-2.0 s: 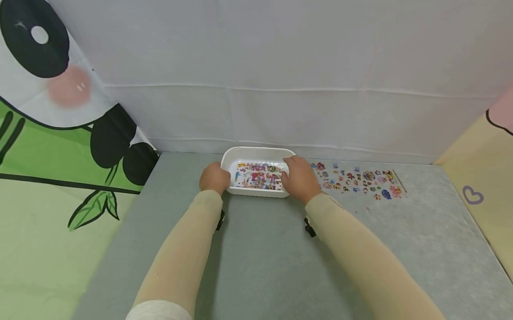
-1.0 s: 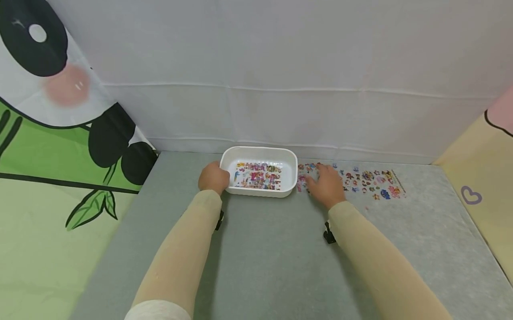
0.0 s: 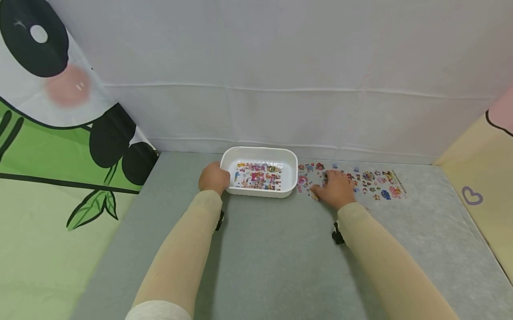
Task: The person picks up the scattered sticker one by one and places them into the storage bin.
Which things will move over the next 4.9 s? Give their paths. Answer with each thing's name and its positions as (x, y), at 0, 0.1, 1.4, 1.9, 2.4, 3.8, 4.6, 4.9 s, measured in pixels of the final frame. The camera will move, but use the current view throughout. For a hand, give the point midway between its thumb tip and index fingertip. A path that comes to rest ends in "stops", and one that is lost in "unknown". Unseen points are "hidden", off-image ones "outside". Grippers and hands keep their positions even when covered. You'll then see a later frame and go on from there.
clear cartoon sticker sheet: (316, 183) (316, 183) (315, 184) (316, 184) (314, 186) (322, 183) (318, 168) (302, 172)
right hand: (313, 178) (312, 179) (317, 178) (322, 185) (320, 182) (329, 176) (326, 162) (312, 162)

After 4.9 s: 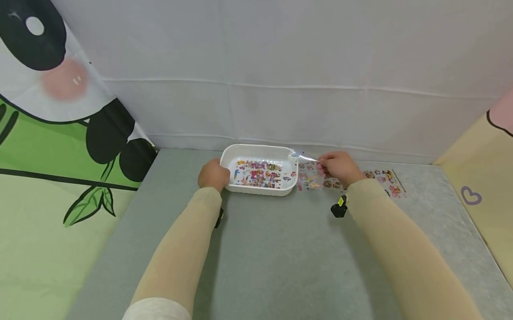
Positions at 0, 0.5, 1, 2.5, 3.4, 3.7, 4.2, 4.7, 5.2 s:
clear cartoon sticker sheet: (302, 171) (283, 172) (272, 173) (261, 175) stops
right hand: (312, 161) (293, 161) (280, 160) (306, 158) (326, 162) (317, 166) (312, 168) (310, 166) (310, 170)

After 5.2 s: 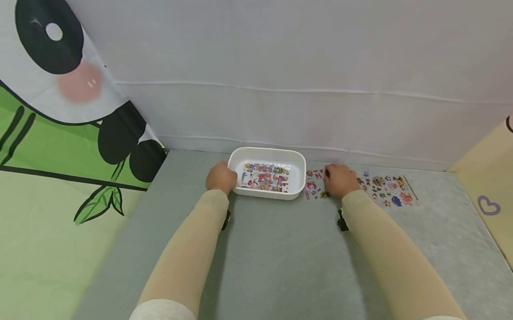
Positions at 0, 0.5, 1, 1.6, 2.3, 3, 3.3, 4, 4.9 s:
clear cartoon sticker sheet: (321, 183) (320, 184) (319, 185) (320, 187) (321, 187) (325, 190) (326, 187) (334, 165) (295, 165)
right hand: (317, 174) (319, 173) (320, 178) (322, 175) (325, 176) (332, 178) (334, 175) (341, 159) (303, 160)

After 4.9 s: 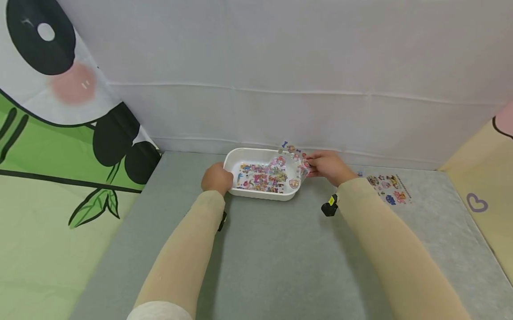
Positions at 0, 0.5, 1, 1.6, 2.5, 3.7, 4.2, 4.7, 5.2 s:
clear cartoon sticker sheet: (290, 165) (279, 167) (272, 170) (271, 177) stops
right hand: (298, 161) (287, 162) (279, 163) (280, 163) (315, 163) (384, 181) (403, 186) (393, 192) (396, 193)

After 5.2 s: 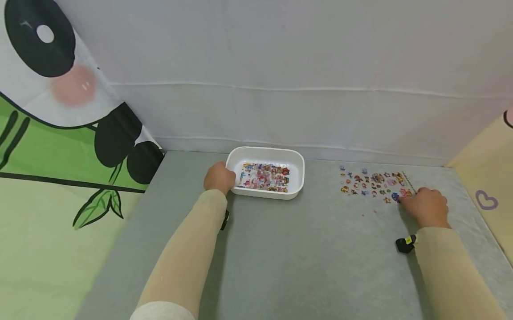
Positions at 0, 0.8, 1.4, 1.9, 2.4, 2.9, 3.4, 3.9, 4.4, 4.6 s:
clear sticker sheet with gold edge strip: (393, 188) (393, 188) (393, 187) (395, 186) (398, 184) (400, 184) (398, 182) (396, 176) (379, 176) (372, 176)

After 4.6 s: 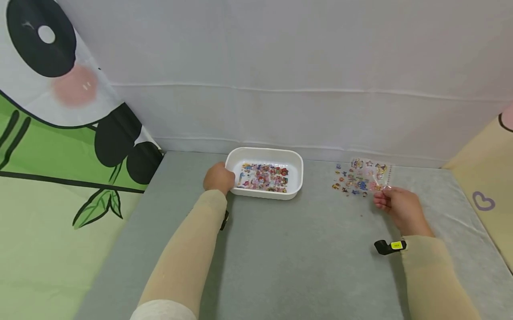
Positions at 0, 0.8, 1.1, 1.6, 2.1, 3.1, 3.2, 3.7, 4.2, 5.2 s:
clear sticker sheet with gold edge strip: (370, 176) (326, 179) (316, 177) (298, 172) (283, 169) (273, 176) (271, 177) (256, 178) stops
right hand: (371, 190) (331, 195) (319, 192) (300, 183) (287, 174) (281, 178) (282, 178) (286, 180) (302, 182) (346, 178)

